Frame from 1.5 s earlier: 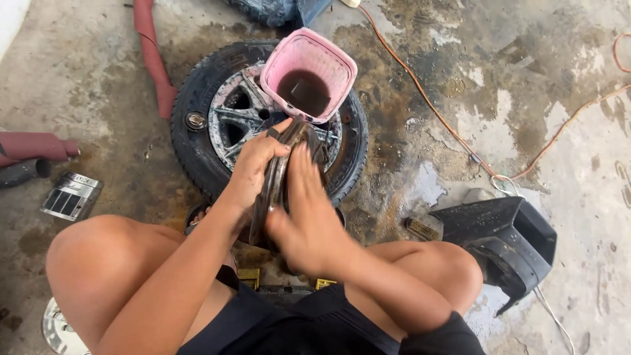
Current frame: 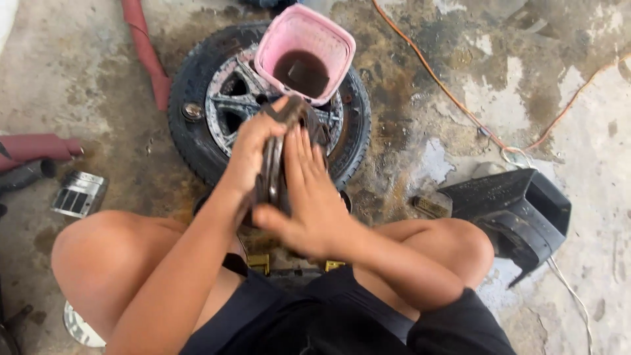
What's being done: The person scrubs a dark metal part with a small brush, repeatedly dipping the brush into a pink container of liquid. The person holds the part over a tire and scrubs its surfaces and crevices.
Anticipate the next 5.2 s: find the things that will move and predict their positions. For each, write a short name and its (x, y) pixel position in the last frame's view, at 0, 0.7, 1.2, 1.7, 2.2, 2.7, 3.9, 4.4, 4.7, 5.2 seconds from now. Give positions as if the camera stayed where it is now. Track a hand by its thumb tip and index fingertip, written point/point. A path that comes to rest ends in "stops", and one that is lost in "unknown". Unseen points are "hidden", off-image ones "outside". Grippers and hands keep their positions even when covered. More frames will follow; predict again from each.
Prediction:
dark rusty metal fuel tank: (279, 163) (273, 162) (279, 168) (277, 165) (275, 167) (279, 165) (273, 165) (270, 163) (285, 169) (301, 156)
left hand: (289, 129)/(300, 102) (278, 125)/(289, 100) (280, 146)/(288, 138) (277, 137)/(284, 118) (268, 104)/(297, 103) (268, 110)/(289, 100) (278, 125)/(290, 102) (279, 135)/(289, 112) (281, 122)/(291, 102) (276, 107)/(281, 91)
right hand: (247, 221)/(288, 135) (255, 195)/(284, 128) (262, 184)/(294, 116) (257, 194)/(290, 120) (257, 214)/(274, 137) (256, 230)/(281, 148) (257, 182)/(292, 120) (252, 171)/(282, 113) (294, 142)/(300, 104) (378, 107)/(375, 89)

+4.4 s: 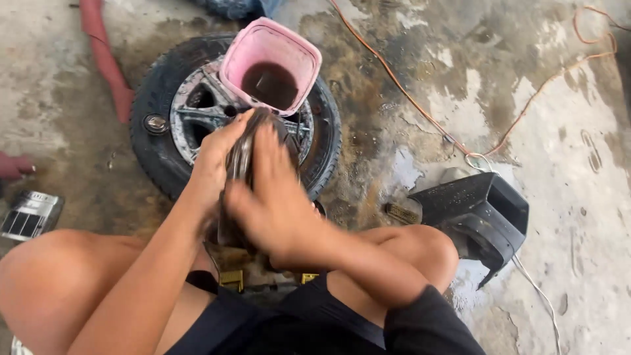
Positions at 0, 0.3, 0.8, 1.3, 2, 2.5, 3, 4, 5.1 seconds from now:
dark rusty metal fuel tank: (248, 176) (263, 182) (279, 170) (293, 157) (285, 153) (250, 155) (251, 175) (252, 186) (254, 178)
small brown sandpaper piece: hidden hidden (354, 124) (347, 134) (336, 139) hidden hidden hidden hidden
left hand: (258, 148)/(269, 126) (259, 136)/(270, 117) (254, 122)/(261, 106) (270, 122)/(272, 100) (266, 120)/(289, 95) (253, 116)/(288, 109) (253, 123)/(289, 109) (265, 122)/(290, 128) (268, 110)/(286, 129)
right hand: (225, 185)/(260, 128) (273, 156)/(279, 119) (355, 124)/(353, 107) (350, 134)/(344, 121) (342, 147)/(332, 131) (274, 158)/(260, 145) (269, 180)/(266, 158) (287, 173)/(275, 150) (292, 240)/(273, 154)

